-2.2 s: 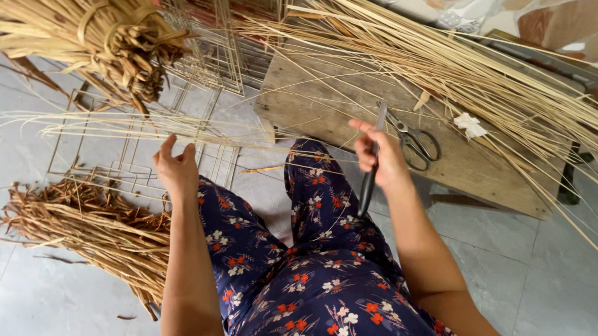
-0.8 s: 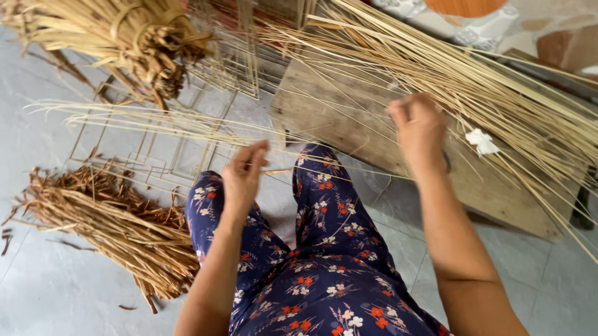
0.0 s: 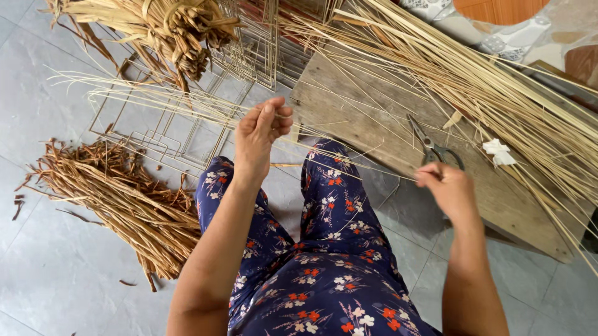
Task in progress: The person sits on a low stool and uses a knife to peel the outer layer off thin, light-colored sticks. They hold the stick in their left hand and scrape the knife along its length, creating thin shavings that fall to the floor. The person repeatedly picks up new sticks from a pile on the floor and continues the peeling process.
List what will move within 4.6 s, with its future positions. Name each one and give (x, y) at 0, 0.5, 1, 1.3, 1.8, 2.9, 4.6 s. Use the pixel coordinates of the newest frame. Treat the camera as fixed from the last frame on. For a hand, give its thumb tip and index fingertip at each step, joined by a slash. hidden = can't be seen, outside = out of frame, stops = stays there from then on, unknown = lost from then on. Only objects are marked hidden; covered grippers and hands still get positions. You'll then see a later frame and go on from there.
black-handled knife: (437, 173) (457, 158) (439, 71) (442, 85) (454, 81) hidden (312, 207)
thin light-colored stick: hidden hidden hidden (445, 66) (447, 74) (284, 162) hidden
left hand: (269, 106)/(282, 100) (307, 126)/(307, 116) (280, 146)/(282, 137) (282, 148)/(284, 140) (291, 145)/(292, 134) unknown
right hand: (418, 174)/(416, 172) (447, 163)/(450, 162) (434, 71)/(437, 72) (428, 69)/(431, 68) (438, 79)/(441, 81) (524, 106)/(522, 102) (308, 206)/(297, 201)

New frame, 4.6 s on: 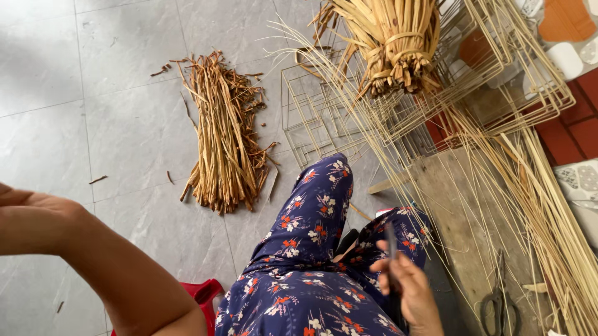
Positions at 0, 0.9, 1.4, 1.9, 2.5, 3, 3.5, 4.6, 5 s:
black-handled knife: (393, 266) (396, 249) (377, 229) (404, 240) (402, 238) stops
thin light-colored stick: hidden (298, 201) (295, 219) (297, 225) stops
left hand: outside (335, 219)/(344, 212) (362, 205)/(364, 197) (376, 207)/(381, 193) (381, 203)/(398, 186) (382, 203)/(398, 184) (380, 197)/(397, 184) stops
right hand: (394, 262)/(382, 249) (401, 247)/(399, 207) (383, 218)/(373, 185) (424, 223)/(409, 186) (423, 227)/(412, 186) (422, 225)/(410, 186) (420, 227)/(410, 188) stops

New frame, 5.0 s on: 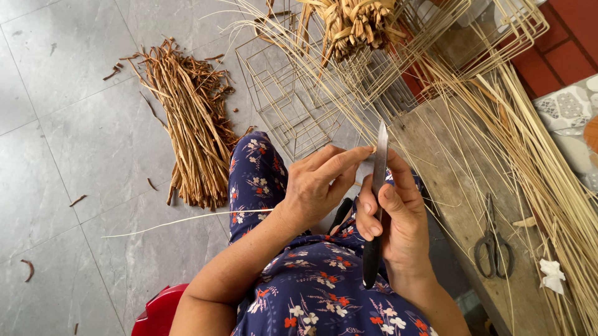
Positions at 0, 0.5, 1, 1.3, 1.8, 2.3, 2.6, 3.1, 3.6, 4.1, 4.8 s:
black-handled knife: (376, 205) (377, 203) (376, 204) (384, 203) (375, 200) (368, 221) (343, 216) (371, 191) (371, 192) (343, 198) (370, 189)
thin light-colored stick: (269, 210) (275, 212) (279, 200) (270, 205) (263, 204) (363, 170) (326, 160) (351, 146) (389, 127) (353, 133) (402, 114)
left hand: (353, 162)/(367, 146) (362, 166)/(374, 147) (365, 161)/(369, 153) (366, 166)/(370, 154) (360, 151)/(360, 134) (397, 137)/(384, 131) (434, 75)/(423, 47) (367, 91)/(317, 3) (381, 130)/(374, 126) (416, 84)/(405, 52) (402, 118)/(398, 115)
right hand: (391, 189)/(381, 150) (395, 184)/(386, 151) (393, 182)/(380, 148) (397, 187)/(387, 149) (389, 176)/(376, 147) (367, 176)/(357, 152) (335, 174)/(326, 162) (374, 160)/(363, 143) (378, 156)/(365, 137) (337, 165)/(328, 154) (364, 154)/(356, 134)

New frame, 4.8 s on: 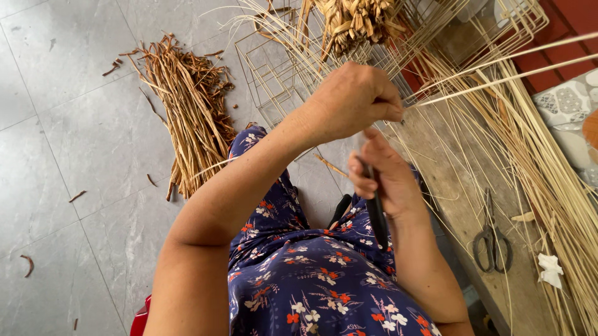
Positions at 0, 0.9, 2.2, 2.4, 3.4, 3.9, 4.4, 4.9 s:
black-handled knife: (369, 185) (365, 179) (522, 206) (553, 251) (453, 297) (452, 296) (455, 289) (488, 285)
thin light-colored stick: (402, 109) (406, 120) (503, 133) (510, 170) (541, 312) (541, 312) (541, 312) (493, 242)
thin pale split strip: hidden hidden hidden (478, 90) (510, 178) (506, 190) stops
left hand: (401, 113)/(397, 111) (384, 124)/(382, 119) (174, 97)/(179, 89) (200, 95)/(201, 85) (526, 199)/(527, 193) (530, 273)/(508, 258) (475, 229)/(474, 225) (433, 221)/(437, 219)
right hand: (363, 150)/(355, 130) (368, 144)/(355, 127) (560, 199)/(548, 178) outside (473, 286)/(465, 265) (473, 288)/(464, 268) (471, 279)/(468, 259) (511, 279)/(502, 253)

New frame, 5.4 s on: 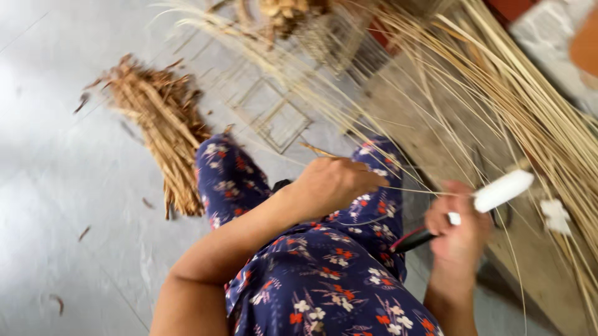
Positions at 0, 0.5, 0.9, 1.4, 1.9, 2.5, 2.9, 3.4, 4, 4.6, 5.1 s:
black-handled knife: (462, 213) (527, 213) (440, 163) (267, 212) (309, 178) (288, 192) (285, 194) (282, 197) stops
thin light-colored stick: (411, 190) (367, 177) (340, 169) (216, 235) (194, 227) (192, 253) (180, 261) (186, 257) (174, 262) hidden hidden
left hand: (370, 189)/(381, 180) (197, 157)/(201, 151) (60, 239)/(45, 232) (224, 143)/(221, 113) (243, 144)/(249, 114) (259, 162)/(256, 125) (259, 159)/(252, 126) (258, 161)/(249, 128) (249, 159)/(246, 128) (247, 154)/(241, 131) (247, 150)/(241, 134)
right hand: (468, 197)/(451, 188) (575, 188)/(560, 195) (444, 137)/(430, 142) (244, 217)/(244, 222) (309, 163)/(291, 136) (290, 167)/(273, 120) (287, 170)/(269, 125) (285, 173)/(267, 128) (282, 172)/(264, 131) (280, 170)/(258, 128) (275, 170)/(256, 129)

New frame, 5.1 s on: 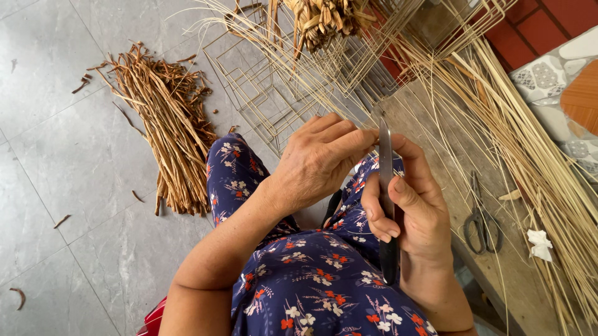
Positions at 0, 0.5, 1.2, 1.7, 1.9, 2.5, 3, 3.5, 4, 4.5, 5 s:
black-handled knife: (387, 201) (385, 198) (374, 199) (366, 197) (365, 197) (372, 195) (376, 195) (370, 195) (365, 195) stops
thin light-colored stick: hidden hidden hidden (279, 228) (286, 223) (305, 220) (305, 212) (278, 219) hidden hidden hidden
left hand: (371, 151)/(377, 135) (368, 148)/(374, 135) (358, 150)/(356, 139) (353, 147)/(344, 138) (353, 146)/(344, 139) (355, 141)/(346, 134) (357, 134)/(351, 126) (353, 140)/(347, 130) (351, 141)/(345, 131) (349, 137)/(341, 131) (342, 135)/(334, 130)
right hand: (401, 178)/(385, 135) (400, 172)/(386, 132) (386, 176)/(370, 137) (375, 173)/(363, 140) (375, 173)/(363, 141) (386, 164)/(363, 135) (391, 164)/(368, 130) (383, 167)/(366, 129) (377, 166)/(364, 133) (373, 166)/(361, 132) (375, 165)/(354, 131)

